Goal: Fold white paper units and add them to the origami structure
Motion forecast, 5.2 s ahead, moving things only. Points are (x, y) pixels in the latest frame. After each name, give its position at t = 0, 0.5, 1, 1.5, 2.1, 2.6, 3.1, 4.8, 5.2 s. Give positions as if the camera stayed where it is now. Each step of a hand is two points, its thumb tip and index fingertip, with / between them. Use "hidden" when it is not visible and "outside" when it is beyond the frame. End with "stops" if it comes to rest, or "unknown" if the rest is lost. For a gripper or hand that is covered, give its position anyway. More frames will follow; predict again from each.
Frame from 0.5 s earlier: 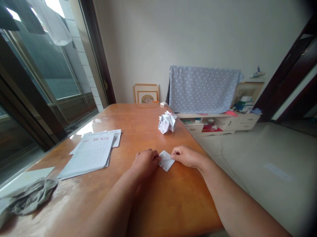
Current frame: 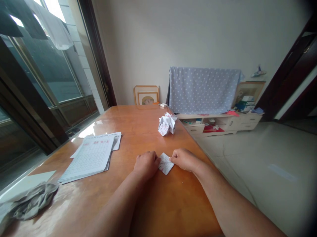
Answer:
left hand: (159, 159)/(156, 162) (158, 160)/(154, 162) (157, 159)/(154, 162) (167, 170)/(174, 163) (170, 172)/(174, 164) (170, 172)/(171, 165) (163, 169)/(168, 164) (158, 158)/(157, 150) (153, 157)/(155, 150)
right hand: (172, 161)/(179, 163) (171, 160)/(176, 163) (171, 158)/(178, 163) (171, 158)/(176, 163) (171, 159)/(176, 161) (177, 159)/(182, 160) (171, 159)/(172, 159) (153, 165)/(168, 164) unknown

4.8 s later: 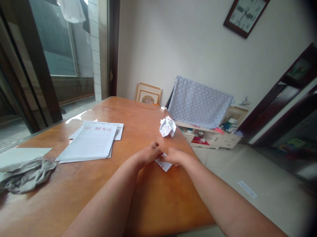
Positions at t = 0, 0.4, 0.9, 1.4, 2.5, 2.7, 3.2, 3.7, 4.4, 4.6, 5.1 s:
white folded paper unit: (164, 163) (165, 163) (167, 161) (167, 162) (165, 142) (166, 142) (165, 148) (161, 155) (161, 154) stops
left hand: (164, 154)/(161, 147) (157, 152)/(158, 146) (162, 155)/(159, 156) (160, 158)/(160, 158) (163, 146)/(160, 145) (165, 147)/(163, 144) (158, 149)/(160, 149) (153, 156)/(156, 158) (156, 153)/(154, 152) (157, 154)/(159, 152) (160, 160)/(163, 162)

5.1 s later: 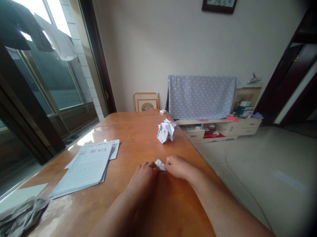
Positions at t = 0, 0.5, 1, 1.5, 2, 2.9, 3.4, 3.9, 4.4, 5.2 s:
left hand: (156, 175)/(161, 176) (157, 174)/(163, 174) (156, 176)/(163, 176) (156, 177)/(163, 176) (151, 175)/(162, 172) (148, 170)/(151, 163) (150, 169)/(152, 168) (150, 170)/(153, 165) (149, 170)/(157, 168) (153, 170)/(153, 166)
right hand: (166, 167)/(170, 171) (166, 167)/(169, 170) (168, 168)/(172, 172) (170, 169)/(172, 167) (161, 167)/(160, 166) (159, 171)/(153, 174) (161, 172)/(155, 176) (162, 170)/(158, 174) (164, 166)/(160, 168) (165, 166)/(165, 165)

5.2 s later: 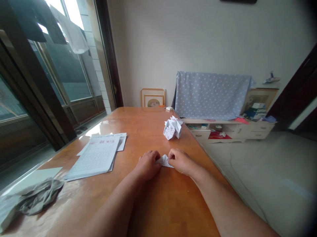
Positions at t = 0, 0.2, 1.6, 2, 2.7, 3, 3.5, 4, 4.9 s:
white folded paper unit: (164, 161) (164, 161) (168, 159) (165, 152) (166, 150) (165, 150) (166, 150) (165, 149) (163, 147)
left hand: (158, 165)/(159, 161) (158, 165)/(159, 160) (166, 156)/(163, 165) (164, 153)/(161, 162) (167, 154)/(163, 164) (166, 154)/(162, 163) (165, 153)/(162, 163) (163, 153)/(161, 162) (163, 154)/(163, 148)
right hand: (171, 161)/(171, 161) (169, 162)/(168, 158) (167, 150)/(168, 158) (166, 151)/(167, 158) (165, 152)/(165, 157) (167, 154)/(169, 160) (170, 153)/(173, 162) (172, 148)/(174, 159) (171, 145)/(170, 145)

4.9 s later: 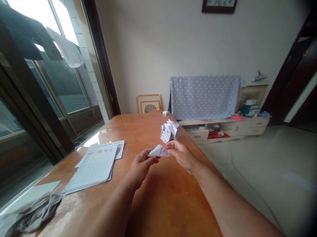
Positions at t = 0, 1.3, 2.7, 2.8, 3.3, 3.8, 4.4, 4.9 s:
white folded paper unit: (159, 151) (163, 153) (156, 154) (156, 154) (158, 156) (160, 158) (157, 159) (158, 156)
left hand: (159, 158)/(160, 152) (165, 158)/(161, 156) (156, 159)/(155, 157) (155, 159)/(155, 157) (158, 159)/(156, 149) (157, 161)/(157, 151) (154, 163)/(160, 158) (153, 158)/(159, 161)
right hand: (167, 148)/(166, 148) (165, 148)/(165, 153) (162, 153)/(166, 149) (161, 153)/(166, 151) (162, 156)/(165, 152) (164, 156)/(161, 154) (164, 160)/(156, 153) (159, 160)/(156, 158)

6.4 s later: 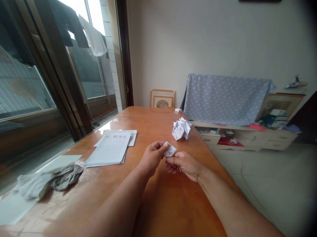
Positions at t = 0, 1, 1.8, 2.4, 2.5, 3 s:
left hand: (171, 144)/(168, 149) (174, 150)/(171, 155) (170, 145)/(169, 150) stops
right hand: (167, 159)/(166, 162) (171, 158)/(170, 161) (168, 161)/(170, 167) (170, 153)/(169, 161) (170, 153)/(170, 161) (173, 149)/(173, 158)

